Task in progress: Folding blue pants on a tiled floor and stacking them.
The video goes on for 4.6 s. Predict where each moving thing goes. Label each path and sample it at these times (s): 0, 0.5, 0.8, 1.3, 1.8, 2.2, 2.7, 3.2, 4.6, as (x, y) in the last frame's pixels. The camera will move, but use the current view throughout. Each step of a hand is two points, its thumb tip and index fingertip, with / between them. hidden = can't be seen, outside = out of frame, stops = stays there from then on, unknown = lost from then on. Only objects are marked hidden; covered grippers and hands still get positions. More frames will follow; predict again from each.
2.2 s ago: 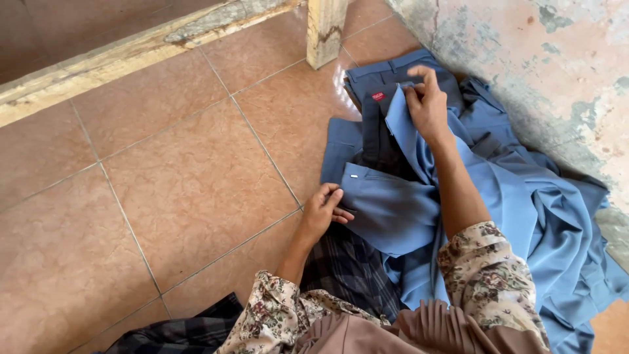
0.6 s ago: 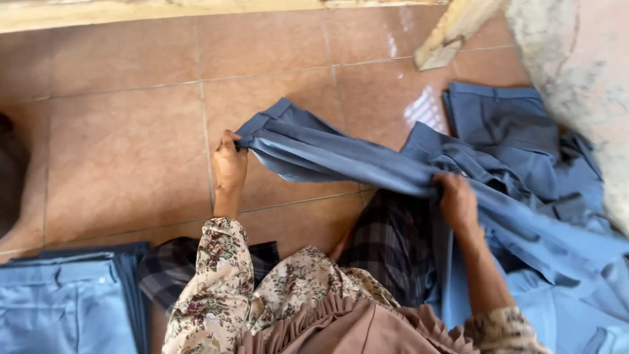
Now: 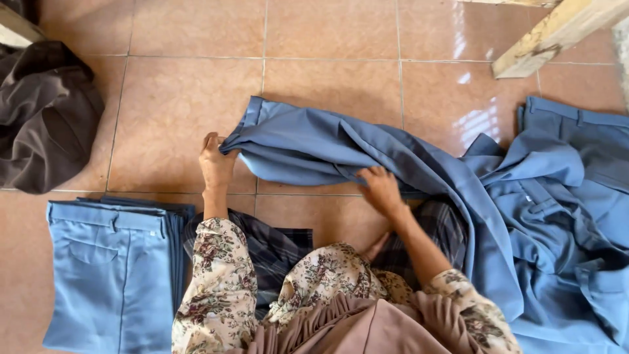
blue pants: (398, 159) (373, 164) (371, 175) (357, 175) (351, 168) (336, 171) (318, 179) (336, 169) (361, 161)
left hand: (240, 149)/(225, 141) (220, 145)/(205, 140) (222, 181)/(217, 166) (219, 184)/(213, 173) (222, 181)/(211, 171) (223, 182)/(210, 172) (228, 180)/(220, 170) (213, 176)/(204, 172) (263, 174)/(262, 157)
right hand: (360, 187)/(358, 176) (405, 163)/(403, 160) (376, 194)/(376, 195) (414, 130)/(418, 129) (357, 161)/(355, 158) (333, 160)/(333, 155) (351, 102)/(343, 105) (331, 213)/(327, 208) (362, 188)/(364, 187)

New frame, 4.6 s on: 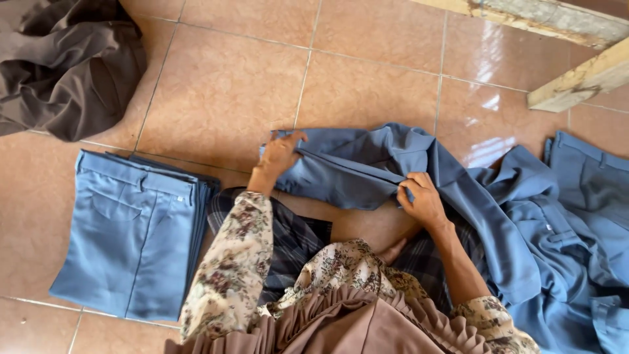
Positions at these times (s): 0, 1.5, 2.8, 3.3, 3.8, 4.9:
blue pants: (403, 162) (376, 127) (310, 138) (302, 131) (283, 121) (295, 134)
left hand: (299, 156)/(303, 140) (246, 71)/(255, 70) (318, 183)/(321, 165) (319, 181)/(315, 156) (301, 156)/(279, 155) (335, 132)/(343, 125)
right hand: (400, 188)/(402, 188) (435, 118)/(435, 117) (442, 192)/(473, 186) (381, 130)/(396, 119) (443, 141)/(463, 131) (455, 176)/(466, 175)

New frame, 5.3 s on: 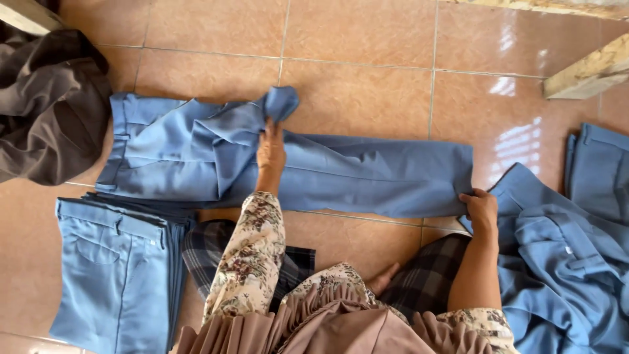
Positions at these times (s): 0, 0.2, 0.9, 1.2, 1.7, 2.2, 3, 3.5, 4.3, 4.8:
blue pants: (280, 165) (284, 166) (281, 169) (278, 168) (276, 166) (277, 161) (282, 160) (282, 166) (298, 163) (297, 167)
left hand: (275, 145)/(280, 123) (253, 137)/(241, 117) (280, 144)/(276, 132) (280, 135)/(278, 133) (274, 124)/(281, 110) (316, 209)/(326, 209) (222, 121)/(190, 111) (285, 170)/(278, 147) (297, 115)/(281, 92) (375, 216)/(396, 200)
right hand: (461, 196)/(467, 191) (468, 197)/(475, 192) (463, 189)/(484, 184) (467, 189)/(474, 192) (461, 194)/(469, 196) (470, 188)/(479, 188) (481, 193)/(487, 190) (480, 190)/(483, 187) (468, 176)/(464, 172) (475, 183)/(469, 185)

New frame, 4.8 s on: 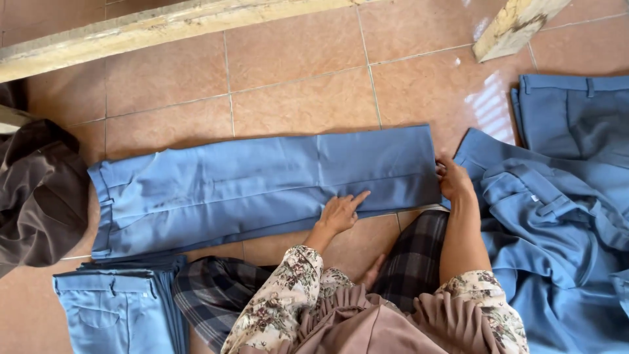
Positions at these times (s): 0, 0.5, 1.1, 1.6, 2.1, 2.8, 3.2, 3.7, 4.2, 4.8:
blue pants: (267, 187) (275, 185) (275, 185) (273, 186) (301, 184) (273, 188) (270, 189) (269, 193) (263, 194) (275, 197)
left hand: (352, 213)/(367, 192) (317, 212)/(324, 204) (323, 217)/(327, 214) (328, 223)/(326, 208) (342, 230)/(346, 202) (273, 193)/(292, 193) (293, 206)/(275, 190) (286, 196)/(274, 183) (302, 172)/(295, 155) (316, 214)/(300, 201)
right hand: (439, 155)/(436, 158) (429, 158)/(440, 151) (428, 160)/(439, 152) (423, 162)/(433, 160) (465, 146)/(462, 145) (296, 187)/(301, 169) (338, 176)/(339, 164) (373, 174)/(381, 157) (358, 159)/(367, 138) (376, 196)/(383, 177)

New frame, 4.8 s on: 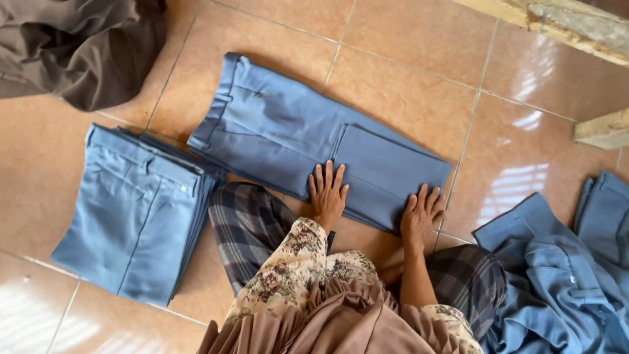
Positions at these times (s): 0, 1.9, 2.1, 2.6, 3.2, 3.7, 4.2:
blue pants: (319, 148) (349, 170) (351, 169) (353, 168) (356, 184) (360, 182) (359, 178)
left hand: (348, 184)/(342, 164) (318, 178)/(307, 175) (310, 162)/(298, 158) (309, 177)/(293, 160) (326, 188)/(318, 170) (323, 188)/(319, 171) (322, 186)/(317, 167)
right hand: (411, 196)/(425, 184) (358, 212)/(362, 198) (356, 212)/(360, 198) (365, 216)/(373, 196) (345, 205)/(351, 188) (314, 180)/(316, 162) (328, 144)/(330, 123)

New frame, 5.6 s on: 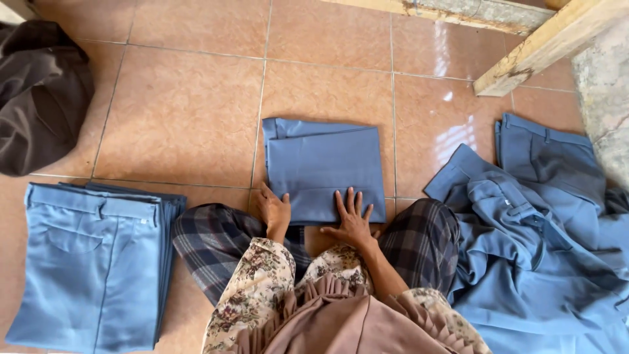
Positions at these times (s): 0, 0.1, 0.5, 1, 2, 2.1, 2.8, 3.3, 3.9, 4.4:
blue pants: (323, 172) (325, 175) (307, 181) (308, 158) (313, 190) (311, 190) (94, 225) (108, 291) (98, 295) (97, 298)
left hand: (285, 194)/(261, 185) (290, 198)/(266, 192) (278, 198)/(262, 201) (343, 169)/(336, 165) (315, 243)/(298, 239) (310, 240)/(294, 233) (89, 322)/(66, 314) outside outside outside
right hand: (322, 228)/(339, 190) (327, 233)/(339, 191) (338, 225)/(335, 191) (332, 209)/(332, 209) (372, 174)/(371, 181) (371, 177)/(374, 178) (173, 145)/(184, 136) (174, 238)/(185, 225) (164, 248)/(177, 234) (174, 234)/(171, 211)

